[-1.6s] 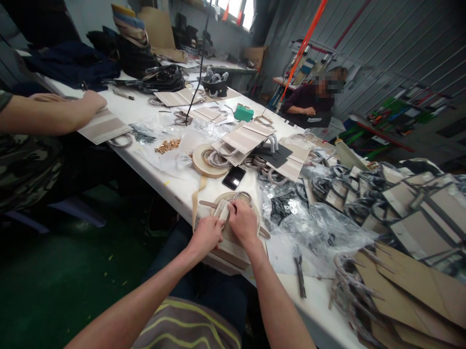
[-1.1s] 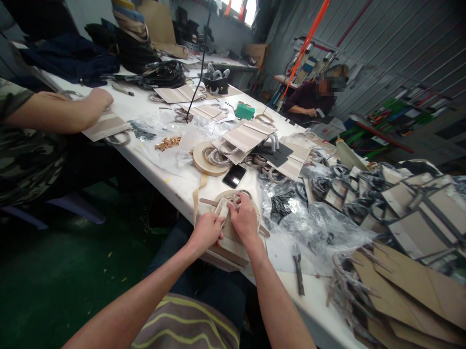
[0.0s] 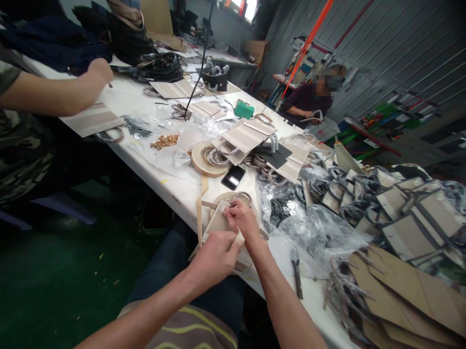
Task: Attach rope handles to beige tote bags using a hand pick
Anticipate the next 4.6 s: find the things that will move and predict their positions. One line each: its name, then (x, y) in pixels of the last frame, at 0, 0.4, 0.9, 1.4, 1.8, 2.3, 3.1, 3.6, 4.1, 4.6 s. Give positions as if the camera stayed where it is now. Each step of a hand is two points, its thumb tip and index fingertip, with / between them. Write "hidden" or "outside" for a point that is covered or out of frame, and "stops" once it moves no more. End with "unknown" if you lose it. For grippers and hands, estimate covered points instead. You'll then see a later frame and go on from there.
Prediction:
beige tote bag with rope handles: (218, 227) (233, 236) (233, 236) (232, 233) (230, 231) (230, 231) (229, 231) (229, 235) (231, 239) (231, 239)
tan tape strip: (199, 213) (191, 217) (203, 225) (204, 220) (203, 218) (204, 218) (203, 218) (205, 222) (180, 199) (174, 205)
left hand: (239, 241)/(230, 256) (231, 240)/(228, 257) (250, 260)/(242, 276) (252, 243)/(252, 259) (254, 242)/(252, 256) (256, 241)/(252, 253) (250, 245)/(249, 255) (262, 269)/(257, 286) (171, 191)/(160, 198) (209, 213)/(201, 225)
right hand: (225, 212)/(224, 219) (260, 228)/(245, 230) (258, 241)/(258, 247) (262, 223)/(259, 227) (259, 223)/(257, 228) (259, 226)/(254, 224) (255, 228)/(252, 234) (254, 229)/(251, 234) (257, 218)/(257, 220) (253, 226)/(252, 232)

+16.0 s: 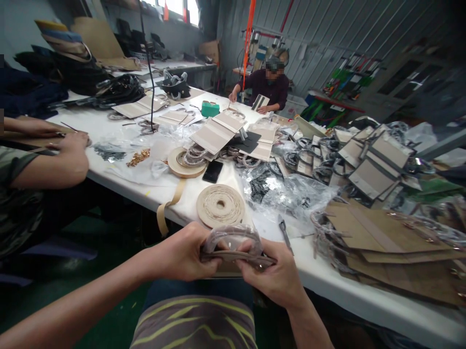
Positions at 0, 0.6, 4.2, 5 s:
beige tote bag with rope handles: (233, 256) (225, 254) (224, 248) (221, 219)
right hand: (240, 262)/(239, 259) (234, 254)/(233, 239) (241, 256)/(240, 247) (235, 198)/(235, 193)

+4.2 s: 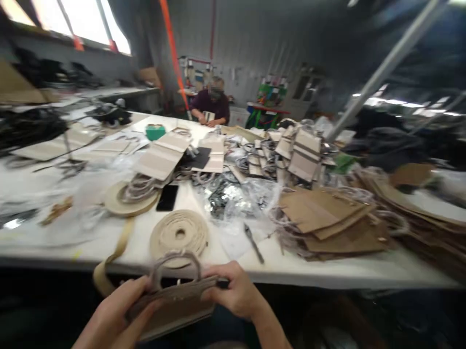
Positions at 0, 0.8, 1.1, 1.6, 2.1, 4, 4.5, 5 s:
beige tote bag with rope handles: (177, 301) (179, 256) (178, 260) (178, 263) (177, 263) (176, 265) (183, 261) (180, 258)
left hand: (161, 298)/(158, 292) (168, 225)/(165, 225) (166, 227)/(162, 228) (166, 229)/(163, 230) (157, 237)/(166, 228) (159, 238)/(167, 230) (159, 238)/(166, 231) (159, 239)/(165, 233)
right hand: (198, 302)/(197, 288) (190, 226)/(192, 219) (191, 228)/(191, 221) (191, 228)/(192, 221) (191, 229)/(192, 221) (189, 234)/(184, 226) unknown

